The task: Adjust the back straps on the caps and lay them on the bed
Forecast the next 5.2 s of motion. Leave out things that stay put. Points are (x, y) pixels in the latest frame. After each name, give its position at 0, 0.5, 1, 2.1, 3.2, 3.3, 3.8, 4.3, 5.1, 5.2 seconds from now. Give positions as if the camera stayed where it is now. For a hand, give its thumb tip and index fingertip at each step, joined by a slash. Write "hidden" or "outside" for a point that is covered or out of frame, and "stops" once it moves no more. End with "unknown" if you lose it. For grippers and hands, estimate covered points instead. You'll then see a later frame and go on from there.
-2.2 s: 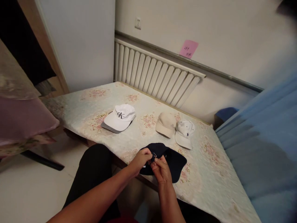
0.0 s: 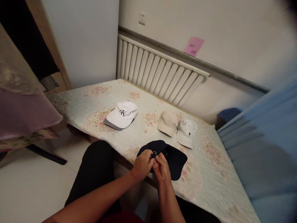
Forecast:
navy blue baseball cap: (163, 157) (163, 156) (163, 156) (166, 130) (166, 144) (166, 143) (170, 143) (172, 143) (176, 145) (177, 145)
left hand: (151, 159)/(153, 156) (151, 159)/(154, 155) (151, 160)/(155, 157) (175, 138)/(176, 143) (168, 139)/(166, 137) (168, 140)/(165, 137) (165, 138)/(164, 131) (163, 136)/(164, 129) (164, 137)/(167, 132) (165, 137)/(169, 133)
right hand: (156, 155)/(158, 153) (155, 154)/(157, 155) (154, 151)/(155, 156) (173, 137)/(173, 140) (179, 144)/(175, 140) (180, 143)/(175, 138) (183, 145)/(182, 141) (188, 147)/(186, 142) (193, 152)/(191, 144) (193, 152)/(191, 144)

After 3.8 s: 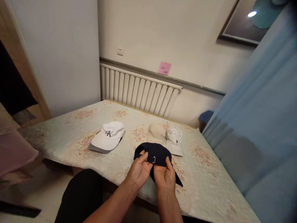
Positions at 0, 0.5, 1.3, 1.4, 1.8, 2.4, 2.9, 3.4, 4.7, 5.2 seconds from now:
navy blue baseball cap: (155, 156) (157, 156) (162, 157) (162, 157) (162, 158) (160, 160) (157, 159) (166, 158) (156, 161) (160, 159)
left hand: (149, 152)/(148, 146) (148, 151)/(148, 144) (149, 151)/(151, 146) (150, 152)/(153, 146) (153, 153)/(154, 146) (152, 155)/(151, 146) (151, 155)/(155, 149) (153, 154)/(153, 146) (150, 156)/(154, 150) (146, 154)/(148, 147)
right hand: (167, 155)/(166, 151) (172, 156)/(169, 152) (178, 160)/(175, 153) (178, 160)/(175, 153) (178, 160)/(176, 154) (175, 160)/(172, 154) (172, 161)/(167, 155) (179, 159)/(176, 152) (165, 158)/(162, 154) (176, 160)/(172, 154)

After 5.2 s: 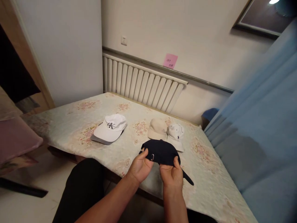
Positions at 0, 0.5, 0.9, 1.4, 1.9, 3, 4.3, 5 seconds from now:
left hand: (148, 148)/(149, 141) (153, 151)/(153, 143) (144, 144)/(148, 140) (145, 143)/(148, 140) (140, 141)/(145, 136) (152, 147)/(157, 144) (148, 145)/(151, 139) (139, 146)/(154, 139)
right hand: (177, 155)/(174, 149) (164, 152)/(164, 147) (172, 150)/(170, 146) (174, 150)/(172, 145) (176, 152)/(175, 147) (170, 152)/(170, 148) (177, 154)/(177, 146) (175, 153)/(176, 145)

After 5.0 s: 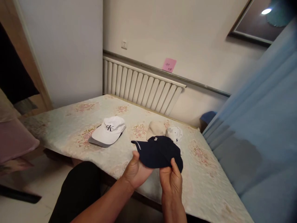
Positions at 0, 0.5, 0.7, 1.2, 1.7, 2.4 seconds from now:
navy blue baseball cap: (160, 153) (159, 161) (156, 172) (155, 172) (153, 172) (152, 175)
left hand: (137, 149)/(152, 141) (133, 147)/(152, 147) (143, 150)/(160, 156) (143, 151)/(158, 154) (141, 150)/(153, 151) (142, 150)/(154, 151)
right hand: (173, 156)/(175, 148) (176, 162)/(172, 157) (175, 162)/(169, 161) (176, 164)/(168, 159) (172, 164)/(166, 160) (173, 164)/(165, 161)

